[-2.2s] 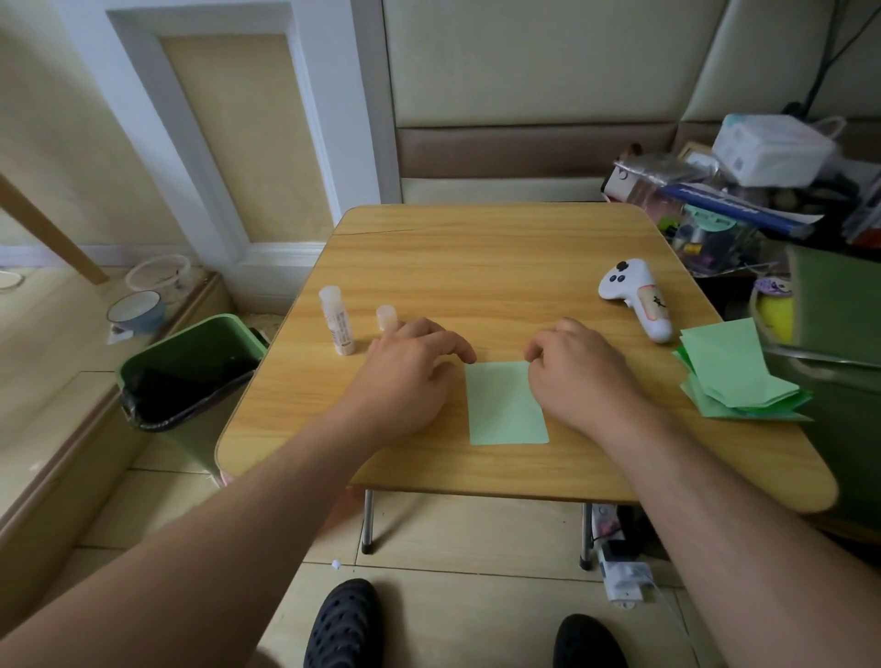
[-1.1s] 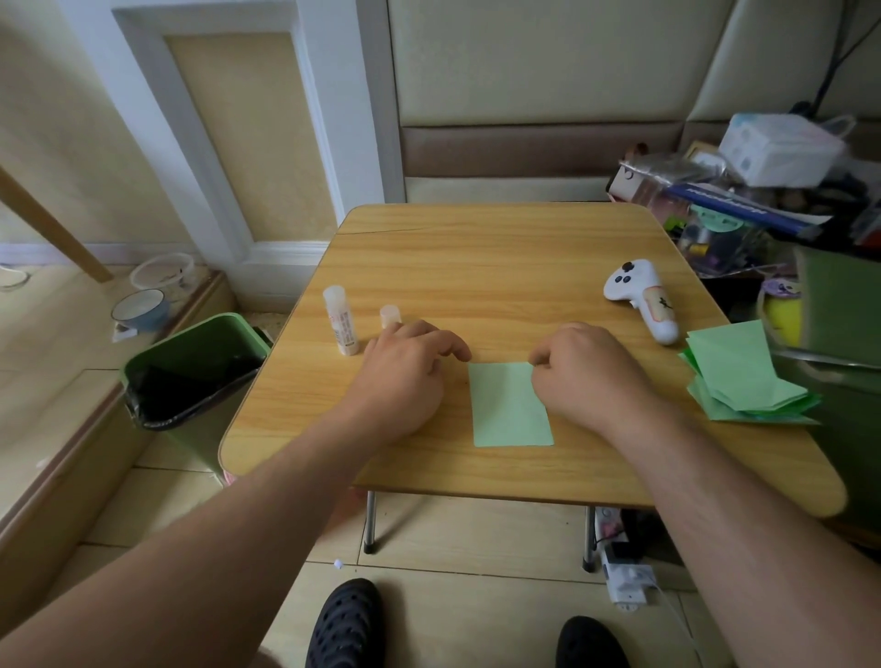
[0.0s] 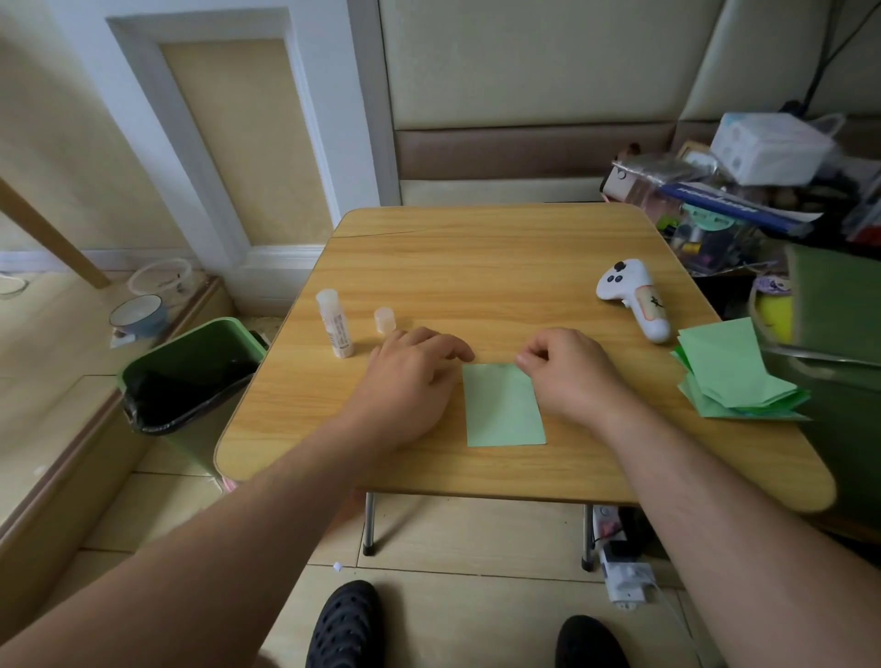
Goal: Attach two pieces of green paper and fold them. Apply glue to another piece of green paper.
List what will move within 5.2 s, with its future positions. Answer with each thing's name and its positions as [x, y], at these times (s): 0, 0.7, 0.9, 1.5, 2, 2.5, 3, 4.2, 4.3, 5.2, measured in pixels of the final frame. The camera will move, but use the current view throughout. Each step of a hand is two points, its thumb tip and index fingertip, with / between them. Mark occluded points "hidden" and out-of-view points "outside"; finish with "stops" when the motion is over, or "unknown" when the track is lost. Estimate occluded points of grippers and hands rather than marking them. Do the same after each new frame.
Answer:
light green glued paper square: [502, 404] [509, 393] [526, 369] [494, 331] [490, 316] [448, 313] [423, 279] [419, 291] stops
light green paper rectangle: [725, 358] [725, 358] [725, 358] [725, 358] [725, 358] [725, 358] [725, 358] hidden hidden [577, 352]
left hand: [447, 367]/[469, 353] [491, 394]/[489, 382] [505, 388]/[497, 344] [484, 370]/[480, 314] [463, 359]/[462, 335] [419, 323]/[427, 313] [426, 360]/[434, 326] [545, 371]/[530, 377] [561, 373]/[544, 380] [581, 370]/[583, 346]
right hand: [521, 352]/[522, 369] [539, 340]/[527, 326] [546, 313]/[546, 300] [516, 330]/[512, 302] [518, 345]/[513, 305] [476, 334]/[470, 309] [465, 335]/[450, 299] [629, 315]/[619, 298] [707, 308]/[708, 287] [586, 325]/[606, 310]

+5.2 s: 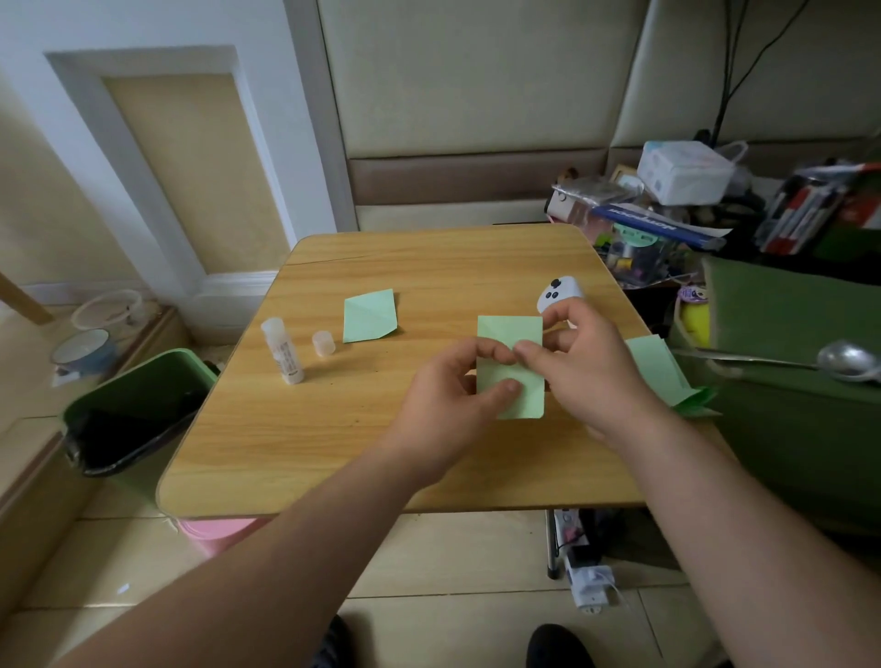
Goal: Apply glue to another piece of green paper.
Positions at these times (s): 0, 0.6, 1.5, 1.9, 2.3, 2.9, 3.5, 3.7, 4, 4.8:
light green paper rectangle: [511, 366] [493, 381] [452, 373] [424, 362] [429, 345] [437, 401] [432, 411] [422, 413] stops
creased light green paper sheet: [658, 366] [636, 371] [539, 372] stops
left hand: [514, 383]/[513, 360] [497, 396]/[498, 355] [457, 385]/[457, 348] [436, 399]/[429, 327] [435, 400]/[385, 287] [416, 382]/[420, 364] [415, 401]/[422, 369] [409, 393]/[422, 379] [360, 361]/[372, 347] [315, 346]/[297, 338]
right hand: [517, 341]/[534, 326] [622, 357]/[632, 345] [554, 333]/[543, 319] [465, 356]/[446, 351] [416, 345]/[424, 338] [440, 371]/[433, 375] [449, 397]/[440, 354] [418, 417]/[423, 387] [413, 426]/[422, 396] [411, 401]/[417, 389]

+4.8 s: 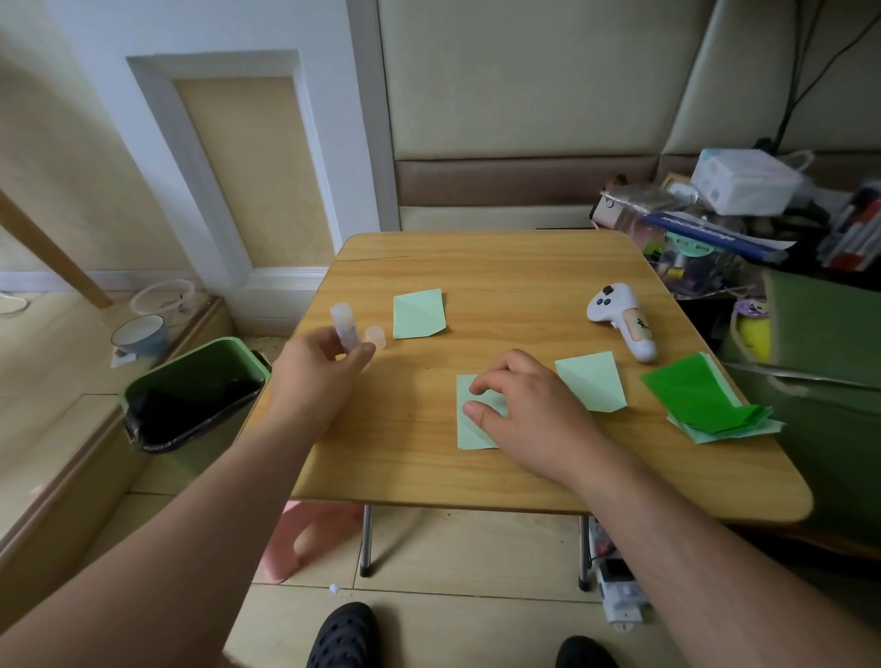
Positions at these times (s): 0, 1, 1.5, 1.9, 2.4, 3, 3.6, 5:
white glue stick: [347, 333] [468, 336] [501, 333] [502, 342] [481, 347] [488, 347] [481, 350] [499, 352]
left hand: [372, 340]/[354, 332] [468, 348]/[473, 334] [477, 373]/[471, 340] [473, 402]/[442, 389] [474, 400]/[442, 390] [470, 406]/[445, 392] [472, 407]/[447, 395] [471, 419]/[462, 393]
right hand: [465, 399]/[469, 388] [499, 332]/[490, 337] [526, 308]/[501, 334] [501, 321]/[499, 346] [473, 327]/[480, 352] [479, 330]/[489, 352] [469, 337]/[481, 357] [488, 338]/[499, 351]

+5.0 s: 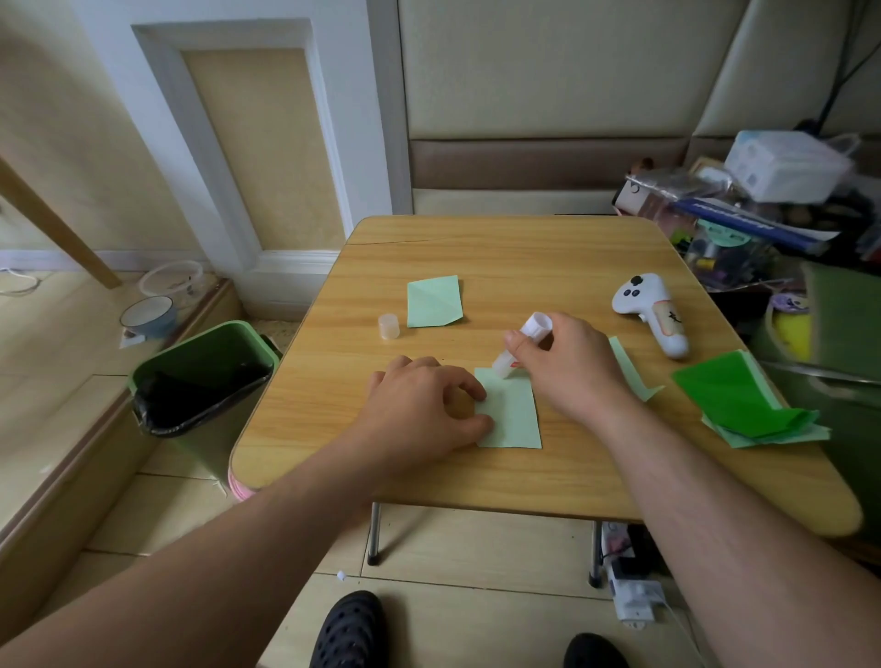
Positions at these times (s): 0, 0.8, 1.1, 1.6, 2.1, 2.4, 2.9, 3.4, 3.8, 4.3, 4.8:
white glue stick: [522, 344] [501, 346] [514, 349] [537, 346] [508, 350] [535, 350] [507, 350] [538, 352] [517, 345] [538, 357] [518, 350]
left hand: [491, 415]/[481, 387] [485, 395]/[452, 386] [485, 395]/[455, 391] [480, 405]/[451, 394] [481, 403]/[449, 393] [482, 402]/[450, 392] [484, 406]/[453, 393] stops
right hand: [510, 329]/[521, 343] [489, 331]/[498, 352] [502, 333]/[513, 352] [525, 335]/[538, 349] [495, 336]/[504, 359] [527, 336]/[537, 344] [494, 334]/[506, 362] [525, 336]/[537, 365] [504, 328]/[518, 351] [525, 342]/[537, 369] [504, 335]/[517, 359]

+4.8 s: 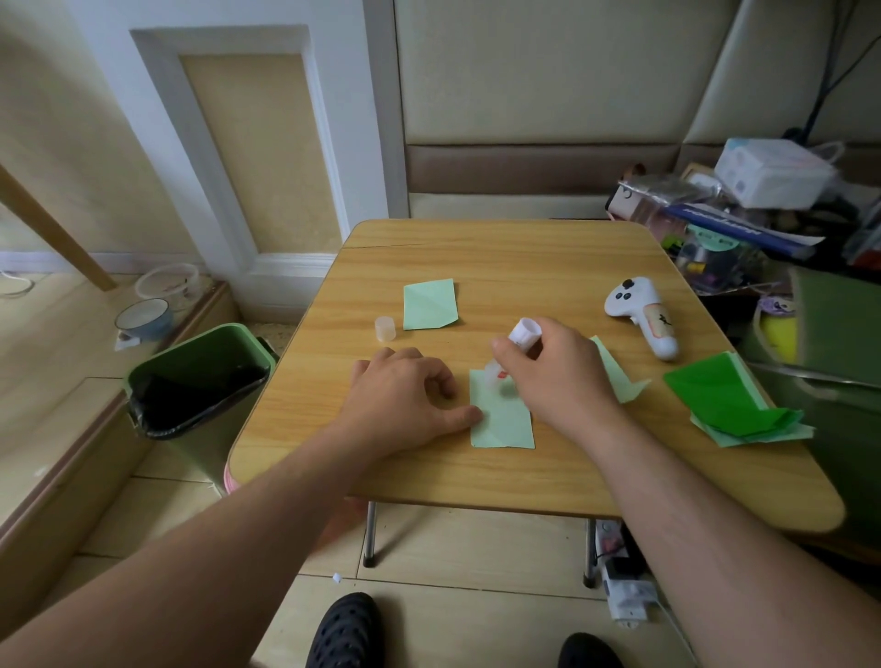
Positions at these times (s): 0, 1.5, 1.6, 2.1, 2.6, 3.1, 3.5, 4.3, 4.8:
white glue stick: [512, 351] [543, 362] [546, 362] [522, 365] [507, 366] [542, 364] [504, 366] [540, 358] [516, 370]
right hand: [499, 337]/[511, 360] [533, 352]/[540, 376] [536, 354]/[545, 376] [500, 368]/[511, 357] [492, 362]/[495, 370] [525, 360]/[540, 361] [485, 362]/[503, 373] [524, 360]/[537, 367] [496, 369]/[515, 379]

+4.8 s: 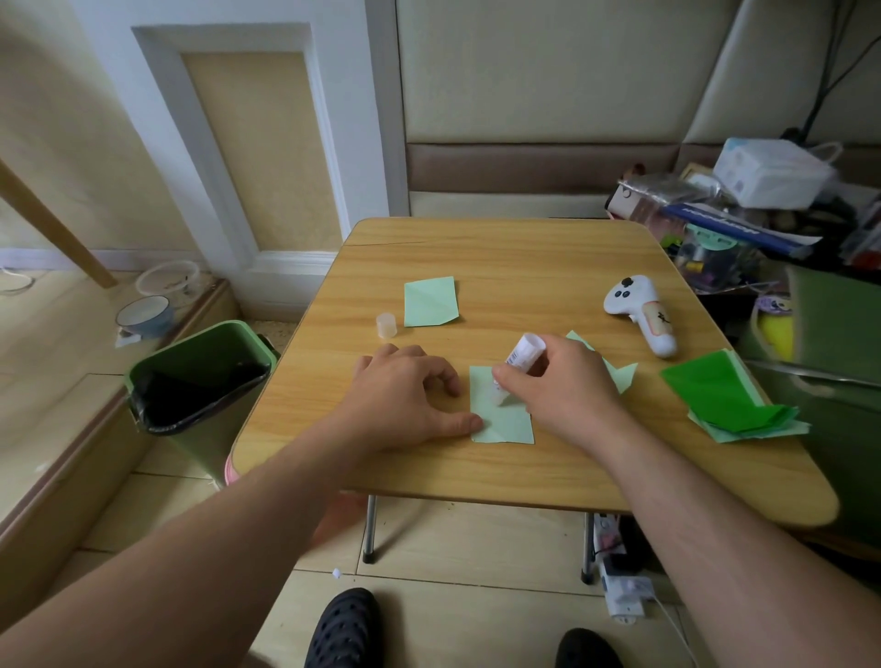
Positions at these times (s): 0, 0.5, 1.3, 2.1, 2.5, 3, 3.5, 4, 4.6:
white glue stick: [516, 366] [539, 364] [542, 370] [512, 374] [556, 361] [505, 377] [549, 368] [506, 376] [542, 375]
right hand: [496, 365]/[515, 375] [529, 368]/[542, 375] [532, 377]/[543, 386] [488, 369]/[497, 376] [536, 362]/[537, 369] [476, 373]/[501, 387] [527, 375]/[540, 382] [479, 373]/[497, 390] [528, 388]/[536, 397]

